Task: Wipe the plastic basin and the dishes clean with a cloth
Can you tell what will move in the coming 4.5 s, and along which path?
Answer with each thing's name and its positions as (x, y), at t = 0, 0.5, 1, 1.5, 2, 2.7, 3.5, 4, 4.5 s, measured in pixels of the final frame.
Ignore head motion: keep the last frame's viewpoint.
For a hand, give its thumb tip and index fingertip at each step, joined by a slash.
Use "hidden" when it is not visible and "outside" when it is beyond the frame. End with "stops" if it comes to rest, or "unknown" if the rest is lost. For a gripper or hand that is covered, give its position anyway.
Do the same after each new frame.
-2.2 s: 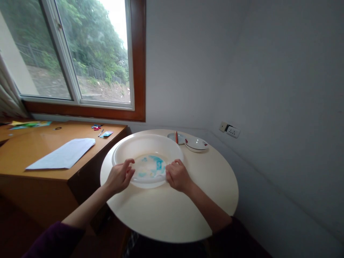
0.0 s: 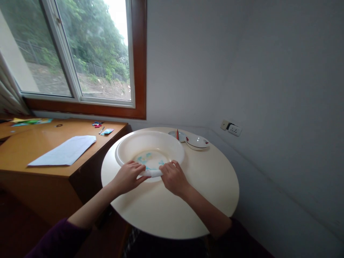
translucent white plastic basin: (150, 154) (151, 155) (153, 154) (146, 155) (148, 153) (147, 151) (138, 118) (131, 112) (144, 125)
white wiping cloth: (155, 173) (160, 172) (176, 165) (197, 159) (173, 149) (173, 131) (152, 146) (136, 158) (134, 145)
left hand: (147, 175)/(143, 175) (142, 171)/(139, 172) (137, 170)/(136, 170) (131, 163)/(128, 168) (141, 156)/(135, 163) (136, 150)/(119, 157) (109, 136)/(115, 134) (119, 140)/(125, 146) (119, 145)/(131, 151)
right hand: (162, 172)/(159, 170) (168, 172)/(158, 167) (181, 167)/(174, 163) (203, 161)/(199, 157) (173, 158)/(173, 145) (170, 130)/(167, 123) (168, 145)/(163, 140) (142, 156)/(135, 151) (143, 142)/(137, 142)

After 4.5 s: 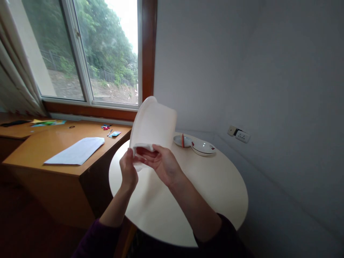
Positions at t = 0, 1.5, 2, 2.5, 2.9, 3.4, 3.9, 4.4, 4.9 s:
translucent white plastic basin: (153, 129) (160, 150) (151, 134) (151, 131) (151, 128) (150, 138) (158, 145) (150, 143) (154, 144)
white wiping cloth: (143, 148) hidden hidden (163, 168) (155, 172) (181, 134) (182, 125) (165, 161) (160, 127)
left hand: (130, 147)/(139, 153) (120, 150)/(128, 160) (110, 149)/(121, 156) unknown
right hand: (151, 145)/(146, 145) (196, 131)/(189, 130) (183, 149)/(177, 146) (167, 166)/(164, 159) (158, 172)/(158, 166) (181, 135)/(179, 128) (184, 134)/(180, 118) (174, 173)/(160, 156) (168, 143)/(160, 121)

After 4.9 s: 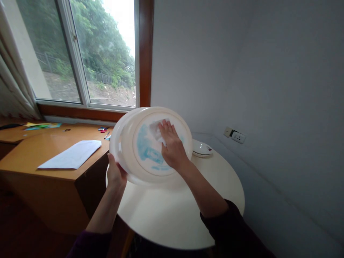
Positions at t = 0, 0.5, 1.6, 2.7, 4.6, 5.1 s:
translucent white plastic basin: (151, 146) (151, 147) (151, 127) (148, 134) stops
white wiping cloth: (157, 130) (168, 141) (184, 166) (182, 170) (163, 162) (163, 163)
left hand: (109, 155)/(119, 151) (110, 155)/(119, 152) (142, 124)/(136, 130) (151, 142)/(147, 143) (161, 159)/(162, 157) (161, 159)/(162, 158)
right hand: (165, 145)/(157, 124) (174, 148)/(167, 129) (186, 164)/(185, 163) (182, 165)/(181, 169) (182, 146)/(181, 148) (176, 140)/(179, 140)

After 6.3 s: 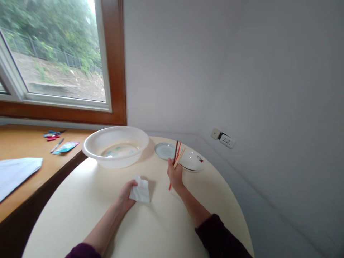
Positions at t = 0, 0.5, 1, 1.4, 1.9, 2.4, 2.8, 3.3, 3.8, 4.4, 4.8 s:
white wiping cloth: (140, 190) (140, 190) (140, 190) (140, 189) (139, 190) (139, 189) (139, 190) (139, 189) (143, 189) (152, 195) (169, 199)
bunch of red and wooden chopsticks: (175, 164) (175, 165) (175, 166) (174, 166) (173, 164) (194, 184) (194, 184) (194, 185) (195, 185) (199, 190) (199, 190)
left hand: (138, 185)/(141, 178) (139, 185)/(140, 179) (138, 185)/(141, 178) (138, 186)/(141, 178) (138, 185)/(141, 178) (139, 185)/(140, 178) (139, 184)/(140, 179) (139, 185)/(140, 179) (141, 182)/(143, 180) (150, 185)/(151, 190) (147, 177)/(145, 184)
right hand: (169, 159)/(171, 169) (168, 160)/(171, 170) (166, 163)/(170, 172) (168, 162)/(172, 173) (166, 165)/(171, 175) (187, 183)/(192, 184) (188, 183)/(192, 182) (190, 184)/(194, 183) (190, 182)/(191, 179) (151, 191)/(150, 189) (168, 193)/(167, 190)

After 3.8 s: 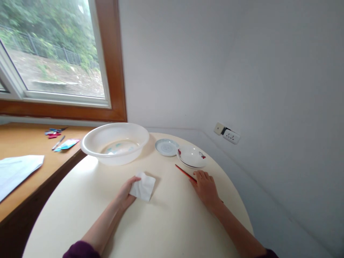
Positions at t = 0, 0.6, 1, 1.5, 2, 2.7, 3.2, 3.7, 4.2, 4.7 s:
white wiping cloth: (143, 186) (152, 192) (169, 196) (183, 199) (181, 197) (179, 183) (171, 189) (170, 190) (170, 190) (171, 186)
small blue-grey plate: (167, 147) (167, 147) (167, 147) (167, 147) (163, 151) (152, 180) (152, 185) stops
left hand: (141, 179)/(143, 177) (150, 182)/(151, 187) (147, 174)/(145, 181) (166, 159)/(162, 153) (162, 162)/(157, 160) (145, 199)/(137, 192) unknown
right hand: (192, 178)/(193, 175) (150, 188)/(150, 186) (168, 190)/(167, 186) (182, 192)/(178, 187) (181, 191)/(177, 185) (180, 178)/(178, 176) (170, 187)/(167, 187) (170, 188)/(168, 192) (171, 187)/(168, 187) (171, 183)/(168, 187)

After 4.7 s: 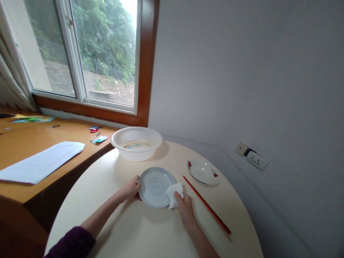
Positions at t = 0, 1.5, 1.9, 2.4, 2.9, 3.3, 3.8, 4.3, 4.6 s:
white wiping cloth: (174, 194) (159, 187) (150, 199) (163, 187) (143, 201) (159, 187) (140, 206) (161, 189) (147, 195)
small blue-grey plate: (157, 187) (158, 191) (158, 193) (154, 193) (154, 195) (155, 198) (152, 190) (154, 196) (152, 189)
left hand: (144, 186)/(143, 183) (149, 184)/(152, 180) (148, 182)/(153, 181) (145, 178)/(150, 177) (144, 179)/(149, 186) (145, 180)/(152, 182) (139, 176)/(144, 180) (142, 179)/(148, 182) (138, 176)/(143, 179)
right hand: (174, 191)/(172, 195) (166, 196)/(160, 182) (151, 208)/(139, 197) (165, 196)/(159, 184) (146, 209)/(133, 199) (163, 197)/(156, 183) (144, 215)/(135, 204) (164, 198)/(161, 183) (149, 206)/(144, 190)

